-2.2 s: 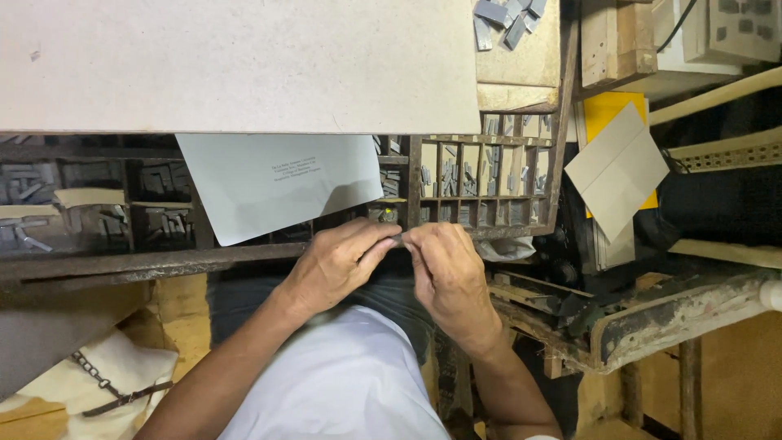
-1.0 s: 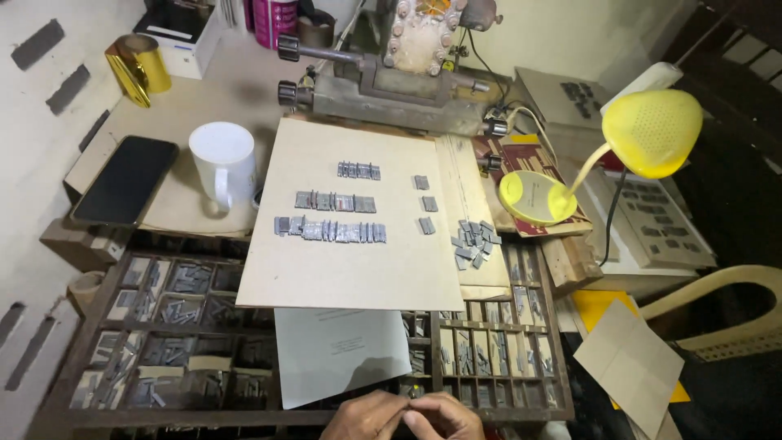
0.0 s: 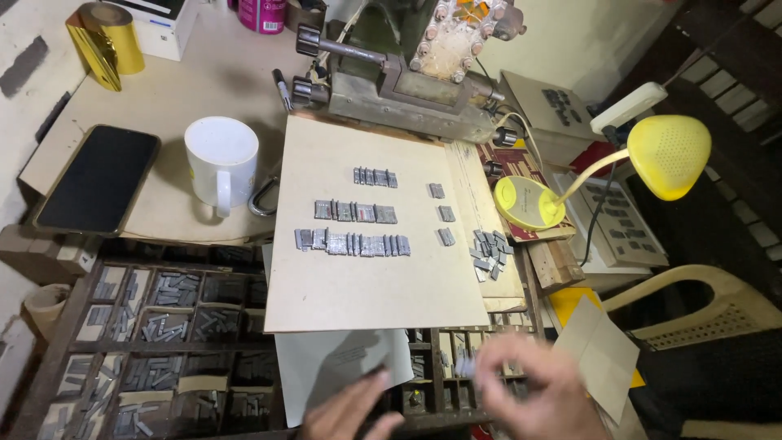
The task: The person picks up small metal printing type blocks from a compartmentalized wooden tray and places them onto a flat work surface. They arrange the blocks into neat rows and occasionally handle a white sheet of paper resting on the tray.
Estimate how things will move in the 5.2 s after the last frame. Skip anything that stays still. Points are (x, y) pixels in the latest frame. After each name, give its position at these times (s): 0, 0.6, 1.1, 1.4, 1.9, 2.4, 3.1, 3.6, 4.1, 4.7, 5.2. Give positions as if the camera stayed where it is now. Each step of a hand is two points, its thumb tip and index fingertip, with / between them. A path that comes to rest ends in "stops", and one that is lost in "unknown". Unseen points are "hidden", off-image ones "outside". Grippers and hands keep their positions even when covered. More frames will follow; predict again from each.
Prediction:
short stack of metal type: (466, 365) (395, 181) (387, 178) (391, 181) (395, 191) (465, 232) (456, 397) outside outside outside outside
left hand: (402, 422)/(386, 377) (346, 395)/(349, 374) (337, 394)/(349, 375) (339, 395)/(351, 372) (341, 397)/(350, 374) (360, 395)/(365, 374) outside outside outside outside outside
right hand: (486, 373)/(475, 379) (399, 185)/(397, 193) (385, 190)/(381, 171) (390, 193)/(389, 189) (394, 200)/(396, 194) (475, 239)/(486, 252) outside outside outside outside outside

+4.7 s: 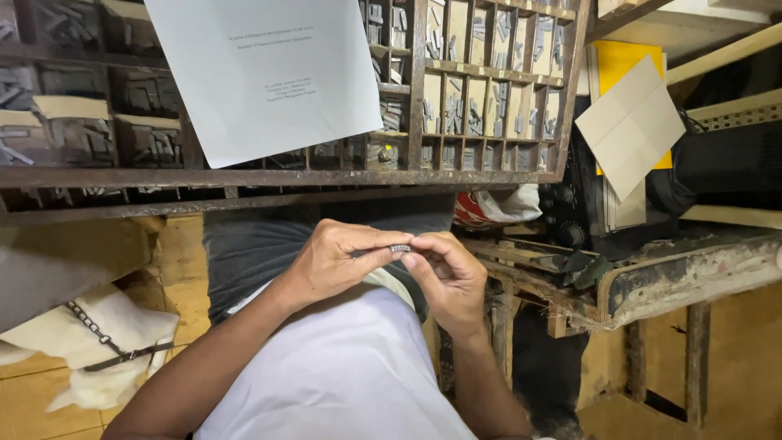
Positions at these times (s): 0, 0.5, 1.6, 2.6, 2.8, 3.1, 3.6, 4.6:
short stack of metal type: (400, 248) (396, 236) (517, 77) (511, 82) (511, 85) (515, 81) (517, 85) (514, 97)
left hand: (397, 251)/(413, 237) (397, 239)/(408, 222) (523, 84)/(546, 66) (518, 87)/(539, 67) (514, 91)/(534, 72) (509, 91)/(529, 72) (510, 82)/(534, 79) (510, 100)/(537, 83)
right hand: (408, 254)/(412, 240) (405, 241)/(409, 229) (524, 80)/(536, 64) (524, 90)/(528, 80) (520, 90)/(527, 80) (513, 88)/(534, 73) (512, 80)/(530, 77) (517, 115)/(543, 94)

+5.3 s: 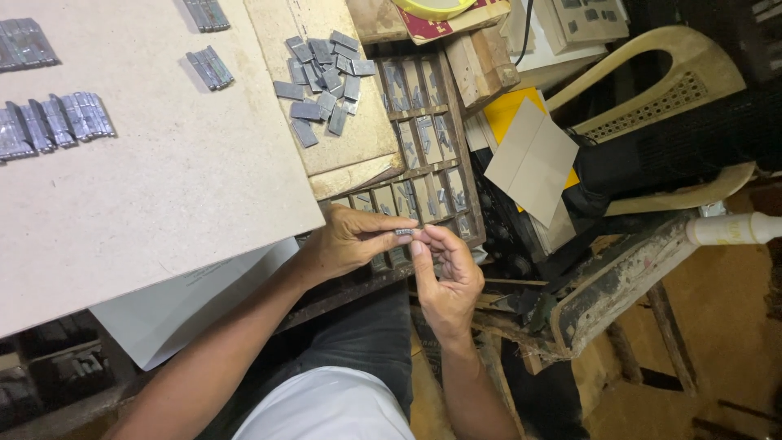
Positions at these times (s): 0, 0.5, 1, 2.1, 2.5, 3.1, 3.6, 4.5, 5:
short stack of metal type: (404, 232) (403, 231) (415, 253) outside outside outside outside outside outside
left hand: (409, 238)/(419, 221) (406, 236)/(419, 220) (408, 260)/(416, 266) (181, 342)/(173, 323) (186, 345)/(177, 327) (164, 364)/(146, 347) unknown
right hand: (416, 244)/(428, 224) (416, 242)/(426, 224) (410, 256)/(417, 246) outside outside outside outside outside (39, 139)/(27, 98)

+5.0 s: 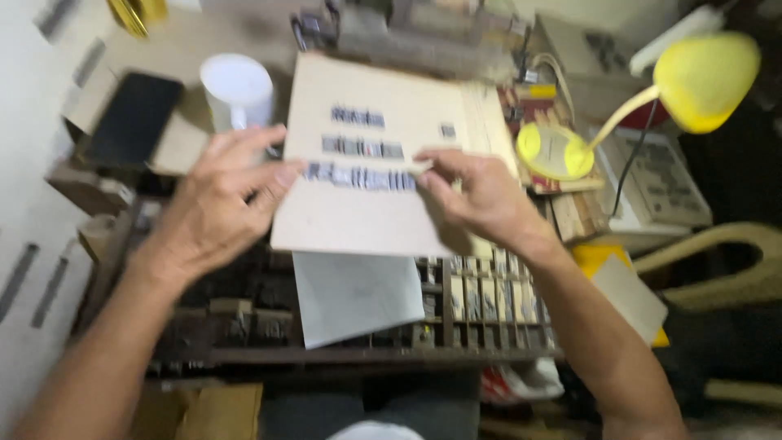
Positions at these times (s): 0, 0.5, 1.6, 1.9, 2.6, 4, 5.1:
white printed sheet of paper: (357, 291) (357, 291) (357, 291) (357, 291) (352, 275) (308, 311) (369, 296)
left hand: (290, 184)/(300, 172) (246, 277)/(236, 261) (269, 331)/(280, 329) (256, 330)/(267, 322) (310, 261)/(282, 221) (259, 313)/(248, 292) (427, 367)/(440, 333)
right hand: (423, 181)/(410, 168) (536, 285)/(531, 288) (474, 306)/(474, 301) (475, 306)/(475, 304) (472, 309)/(472, 303) (431, 265)/(425, 272) (445, 359)/(446, 335)

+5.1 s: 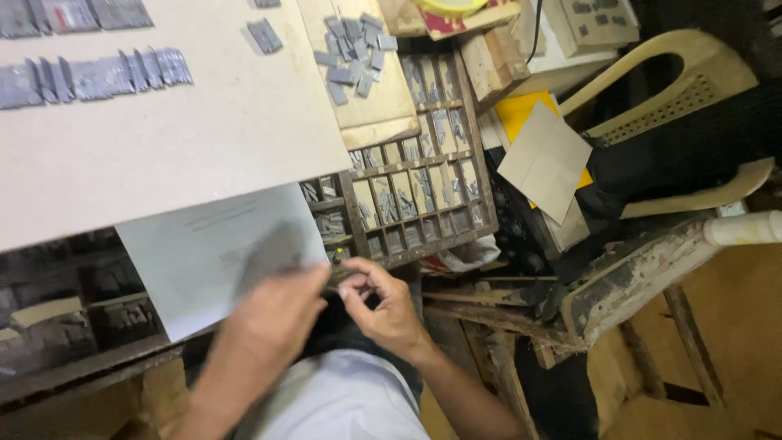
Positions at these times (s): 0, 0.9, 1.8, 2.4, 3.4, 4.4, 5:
small metal type piece: hidden hidden (389, 241) (376, 262) hidden hidden hidden
small metal type piece: hidden hidden hidden hidden (457, 184) hidden (400, 236)
left hand: (321, 311)/(324, 271) (289, 280)/(300, 264) (366, 255)/(374, 235) (373, 268)/(368, 237) (304, 252)/(302, 242) (304, 252)/(297, 232) (305, 256)/(302, 243)
right hand: (344, 291)/(341, 264) (379, 155)/(387, 136) (394, 248)/(399, 228) (392, 263)/(390, 241) (459, 192)/(458, 183) (437, 202)/(436, 196) (406, 235)/(395, 222)

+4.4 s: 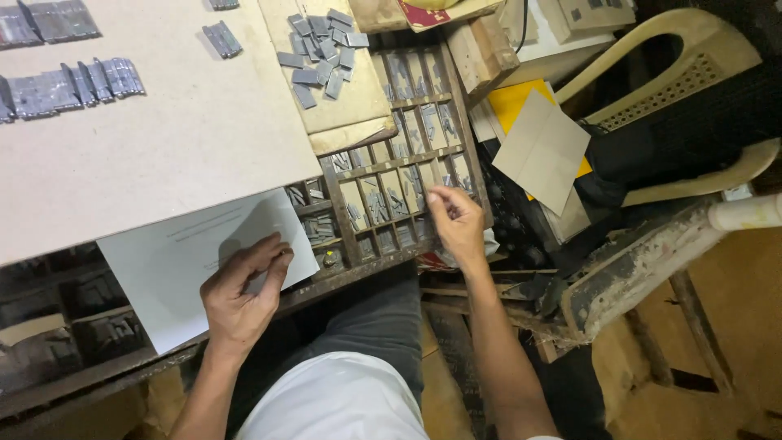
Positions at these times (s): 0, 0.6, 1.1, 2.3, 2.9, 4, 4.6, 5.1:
small metal type piece: hidden hidden (302, 286) hidden hidden hidden (299, 265) hidden
small metal type piece: hidden (390, 234) (353, 267) hidden hidden hidden hidden hidden
left hand: (288, 255)/(279, 235) (288, 260)/(284, 247) (299, 286)/(298, 269) (310, 271)/(316, 261) (301, 258)/(306, 250) (306, 256)/(290, 237) (301, 269)/(281, 242) (280, 285)/(284, 274)
right hand: (429, 197)/(428, 191) (396, 233)/(385, 220) (365, 266)/(361, 260) (367, 251)/(359, 241) (386, 212)/(379, 201) (387, 219)/(380, 208) (378, 214)/(371, 208) (406, 193)/(401, 187)

